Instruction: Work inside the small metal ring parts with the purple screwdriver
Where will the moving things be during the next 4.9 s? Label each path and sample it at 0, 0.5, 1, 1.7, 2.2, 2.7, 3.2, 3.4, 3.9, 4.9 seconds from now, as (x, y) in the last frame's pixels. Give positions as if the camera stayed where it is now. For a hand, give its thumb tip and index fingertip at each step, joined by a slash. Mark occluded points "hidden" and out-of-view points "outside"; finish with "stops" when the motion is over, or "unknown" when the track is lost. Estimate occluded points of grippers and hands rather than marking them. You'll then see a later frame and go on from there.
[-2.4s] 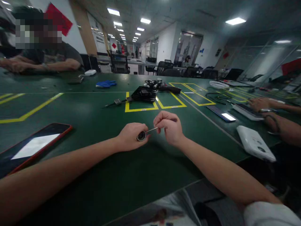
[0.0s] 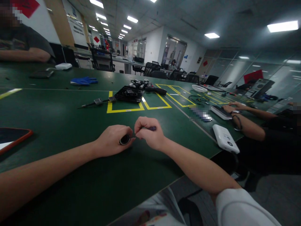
purple screwdriver: (145, 132) (150, 127) (147, 129) (148, 131) (149, 130) (147, 131) (148, 133) (148, 128) (148, 133) (148, 129)
right hand: (140, 133)/(141, 137) (144, 128)/(144, 128) (143, 129)/(143, 131) (142, 132)/(143, 135) (144, 130)/(144, 131) (141, 131)/(141, 133) (142, 133)/(143, 136) (143, 130)/(144, 132) (141, 133)/(143, 137) (143, 130)/(144, 132)

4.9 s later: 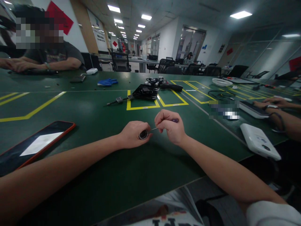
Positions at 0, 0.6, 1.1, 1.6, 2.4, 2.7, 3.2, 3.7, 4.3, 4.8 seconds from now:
purple screwdriver: (165, 124) (165, 125) (165, 131) (165, 123) stops
right hand: (160, 125)/(161, 127) (159, 126)/(160, 128) (159, 130)/(160, 135) (160, 124)/(161, 126) (160, 125)/(161, 127) (159, 126)/(161, 127) (157, 128)/(159, 130) (159, 126)/(162, 129) (160, 123)/(161, 125) (160, 123)/(161, 125)

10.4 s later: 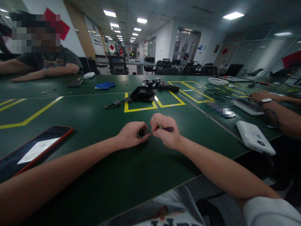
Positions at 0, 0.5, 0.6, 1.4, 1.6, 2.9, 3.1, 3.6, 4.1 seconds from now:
purple screwdriver: (162, 131) (156, 139) (154, 144) (156, 144) (155, 145) (149, 121) (155, 120) (157, 120) (159, 122)
left hand: (150, 136)/(144, 134) (146, 134)/(142, 132) (145, 132)/(142, 131) (146, 131)/(142, 131) (145, 131)/(141, 132) (150, 135)/(149, 129) (150, 136)/(144, 133) (147, 134)/(144, 134) (147, 133)/(143, 132)
right hand: (155, 131)/(159, 136) (150, 139)/(151, 144) (148, 145)/(150, 147) (150, 144)/(150, 147) (149, 146)/(151, 150) (142, 119)/(149, 126) (148, 113)/(153, 124) (152, 112)/(155, 122) (151, 116)/(155, 126)

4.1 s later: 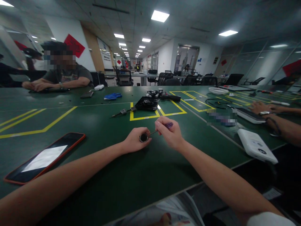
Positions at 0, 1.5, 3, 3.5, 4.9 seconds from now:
right hand: (156, 123)/(159, 132) (152, 129)/(155, 136) stops

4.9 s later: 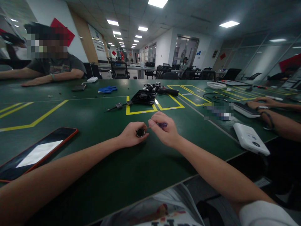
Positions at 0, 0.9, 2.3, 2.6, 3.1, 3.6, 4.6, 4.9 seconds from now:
small metal ring part: (141, 132) (137, 129) (146, 144) (145, 144) (147, 148) (147, 148) (147, 144) (147, 144)
purple screwdriver: (158, 127) (149, 144) (153, 119) (159, 119) (167, 132) (172, 137) (174, 142) (174, 142)
left hand: (148, 134)/(146, 133) (145, 129)/(142, 130) (157, 146)/(151, 147) (157, 146)/(151, 147) (155, 145)/(151, 146) (156, 146)/(152, 146) (154, 144)/(151, 144) (155, 143)/(151, 144)
right hand: (150, 122)/(153, 130) (143, 147)/(147, 149) (136, 116)/(152, 128) (141, 118)/(156, 130) (159, 125)/(163, 137) (165, 130)/(167, 142) (176, 135)/(173, 143) (173, 137)/(170, 144)

